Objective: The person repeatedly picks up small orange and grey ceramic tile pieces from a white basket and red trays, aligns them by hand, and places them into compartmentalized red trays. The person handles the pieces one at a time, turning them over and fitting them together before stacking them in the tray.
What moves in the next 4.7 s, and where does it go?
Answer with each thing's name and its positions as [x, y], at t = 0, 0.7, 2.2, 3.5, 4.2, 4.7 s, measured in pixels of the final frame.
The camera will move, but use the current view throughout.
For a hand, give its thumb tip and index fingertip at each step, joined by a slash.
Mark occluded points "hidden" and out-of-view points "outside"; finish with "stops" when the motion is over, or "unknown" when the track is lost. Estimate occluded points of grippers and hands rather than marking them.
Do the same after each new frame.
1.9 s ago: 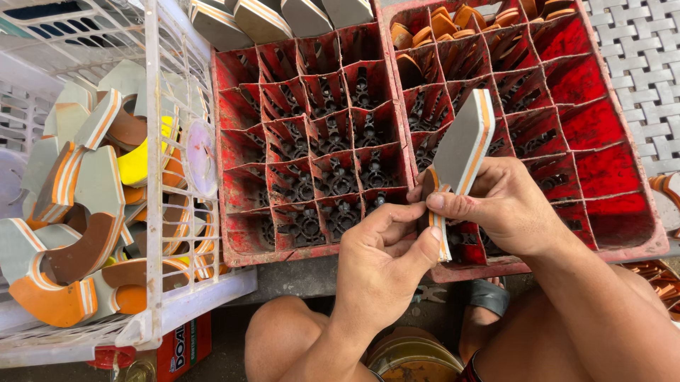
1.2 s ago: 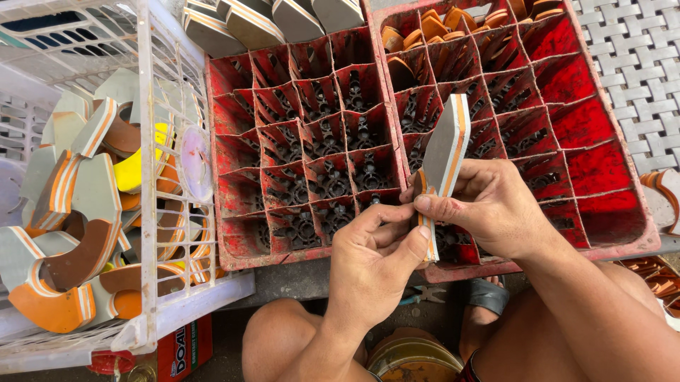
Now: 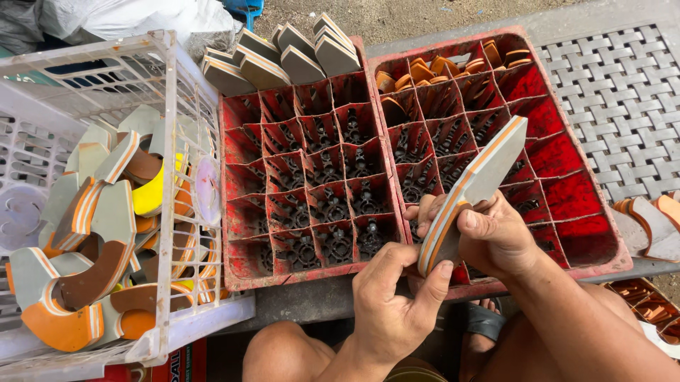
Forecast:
grey layered knife-shaped piece with brown handle: [467, 193] [464, 206] [459, 184] [462, 222] [459, 282] [356, 213]
left hand: [448, 263]/[431, 261] [436, 255]/[443, 247] [430, 262]/[425, 233] [431, 250]/[420, 221] [432, 251]/[458, 290] [358, 213]/[409, 213]
right hand: [469, 222]/[440, 210] [435, 231]/[419, 202] [439, 202]/[423, 197] [425, 233]/[416, 204] [514, 233]/[453, 265] [420, 111]/[420, 104]

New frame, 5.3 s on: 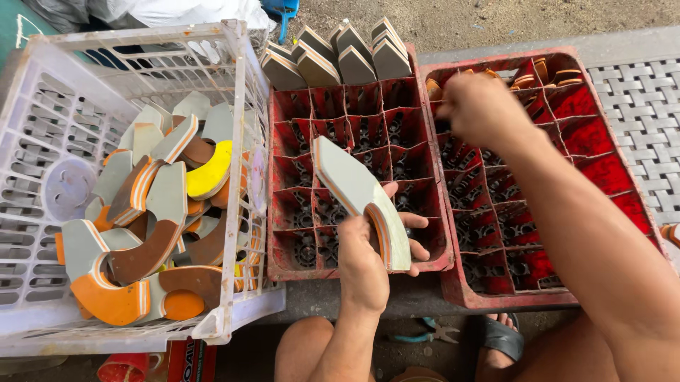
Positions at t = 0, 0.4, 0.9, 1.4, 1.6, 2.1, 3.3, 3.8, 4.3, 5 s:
grey layered knife-shaped piece with brown handle: [361, 198] [393, 198] [452, 210] [458, 208] [449, 209] [454, 209] [454, 208] [459, 207] [468, 214] [486, 196]
brown and orange curved handle piece: hidden [510, 207] [487, 243] [475, 245] [472, 241] [470, 245] [472, 245] [475, 244] [482, 253] [495, 244]
left hand: [359, 206]/[397, 182] [388, 209]/[420, 201] [442, 228]/[450, 213] [442, 227]/[449, 219] [440, 225]/[452, 219] [442, 226]/[451, 215] [458, 245]/[455, 218] [466, 251]/[461, 211] [469, 256]/[460, 212] [474, 258]/[466, 239]
right hand: [453, 106]/[456, 101] [505, 177]/[504, 163] [476, 235]/[466, 201] [459, 229]/[450, 203] [458, 229]/[450, 205] [456, 231]/[449, 208] [455, 233]/[446, 210] [466, 230]/[454, 211] [460, 241]/[453, 226] [488, 226]/[487, 220]

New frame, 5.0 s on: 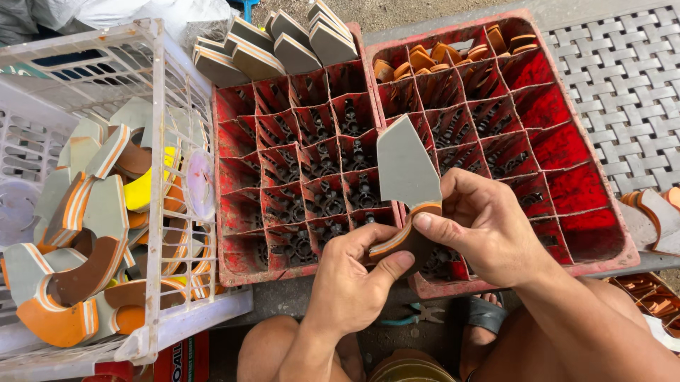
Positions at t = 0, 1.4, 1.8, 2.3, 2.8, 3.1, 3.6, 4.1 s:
grey layered knife-shaped piece with brown handle: [409, 191] [438, 196] [476, 211] [149, 259] [47, 150] stops
brown and orange curved handle piece: [414, 242] [437, 235] [468, 258] [100, 328] [41, 167] stops
grey layered knife-shaped piece with orange stripe: [333, 46] [333, 46] [333, 46] [333, 46] [333, 46] [333, 46] [340, 46] [338, 22]
left hand: [413, 254]/[410, 233] [440, 259]/[410, 268] [471, 271]/[439, 290] [182, 303]/[185, 324] [166, 277]/[130, 319] [266, 89]/[238, 76] [337, 47]/[302, 31] [323, 11]/[307, 3]
right hand: [425, 220]/[428, 212] [508, 178]/[440, 185] [548, 168]/[470, 217] [459, 142]/[460, 161] [449, 158]/[463, 167] [444, 169]/[452, 177] stops

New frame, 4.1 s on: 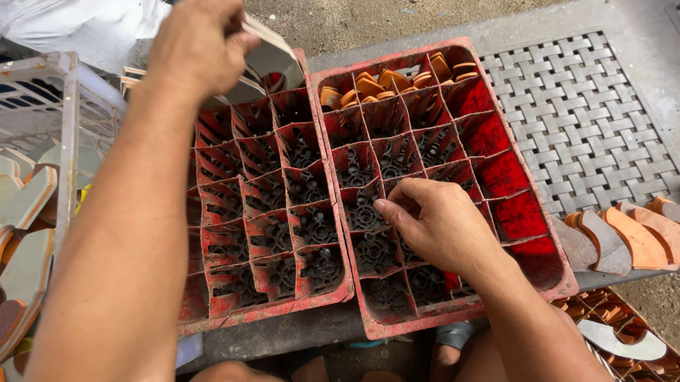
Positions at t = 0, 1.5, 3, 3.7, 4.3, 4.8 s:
grey layered knife-shaped piece with orange stripe: [268, 55] [342, 301] [278, 235] [276, 237] [261, 247] [328, 262]
orange curved handle piece: hidden hidden [344, 97] [329, 97] [367, 220] [332, 298]
left hand: [254, 41]/[237, 34] [353, 319]/[365, 289] [294, 254]/[314, 247] [294, 255]/[315, 249] [282, 254]/[313, 250] [322, 283]/[324, 244]
right hand: [379, 206]/[392, 206] [358, 277]/[343, 274] [361, 96]/[348, 90] [335, 92]/[331, 88] [365, 192]/[369, 184] [343, 283]/[340, 251]

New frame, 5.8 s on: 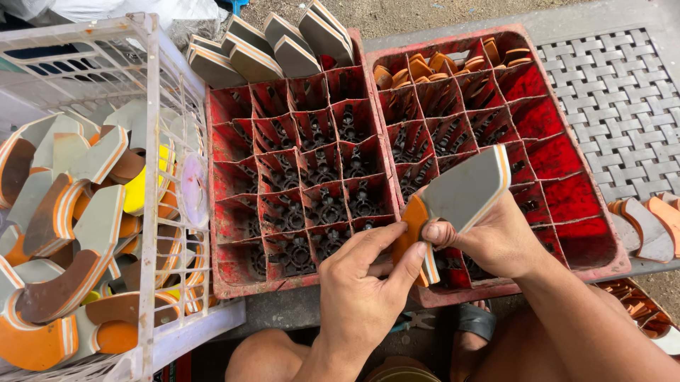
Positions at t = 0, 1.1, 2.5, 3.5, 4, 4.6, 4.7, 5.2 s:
grey layered knife-shaped piece with orange stripe: [452, 207] [444, 202] [450, 200] [441, 199] [471, 195] [466, 193] [474, 194] [448, 209]
orange curved handle piece: [411, 236] [414, 230] [416, 226] [416, 220] [436, 244] [433, 240] [433, 243] [426, 237]
left hand: [424, 247]/[405, 222] [421, 246]/[409, 225] [426, 251]/[420, 225] [420, 246]/[419, 220] [428, 251]/[449, 246] [424, 242]/[439, 241] [415, 243]/[443, 249] [431, 252]/[443, 252]
right hand: [429, 234]/[420, 205] [422, 230]/[418, 213] [424, 225]/[420, 206] [415, 222]/[417, 210] [450, 227]/[425, 190] [428, 224]/[417, 201] [457, 235]/[423, 199] [436, 231]/[423, 213]

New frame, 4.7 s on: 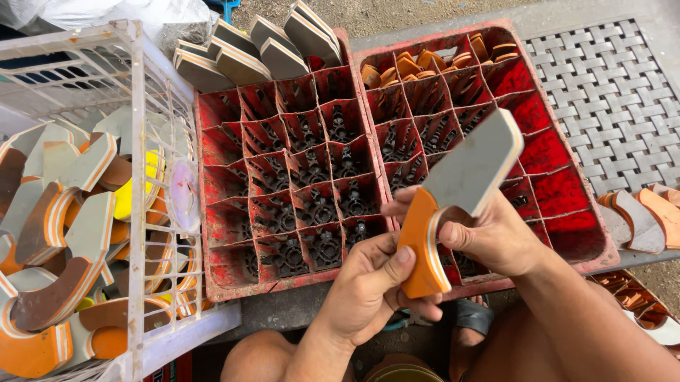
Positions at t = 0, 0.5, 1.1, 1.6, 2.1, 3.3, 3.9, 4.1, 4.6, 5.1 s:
grey layered knife-shaped piece with orange stripe: [459, 193] [437, 208] [405, 212] [403, 211] [345, 197] [316, 180] [314, 179] [316, 182] [369, 190] [387, 205]
orange curved handle piece: [421, 243] [416, 237] [395, 257] [389, 256] [360, 256] [340, 231] [339, 231] [341, 234] [374, 250] [389, 260]
orange curved handle piece: hidden hidden hidden hidden [390, 78] [380, 67] outside [494, 59] [457, 224] [479, 247]
left hand: [404, 243]/[432, 248] [420, 252]/[434, 251] [431, 259]/[438, 264] [415, 260]/[407, 257] [359, 221]/[367, 207] [336, 202]/[345, 188] [335, 201]/[343, 189] [336, 205]/[344, 190] [378, 227]/[390, 214] [396, 243]/[410, 234]
right hand: [441, 234]/[411, 199] [425, 230]/[412, 213] [416, 234]/[417, 210] [418, 228]/[409, 224] [414, 111]/[414, 101] [387, 54]/[386, 49] outside [495, 55]/outside [461, 220]/[451, 184] [500, 231]/[469, 211]

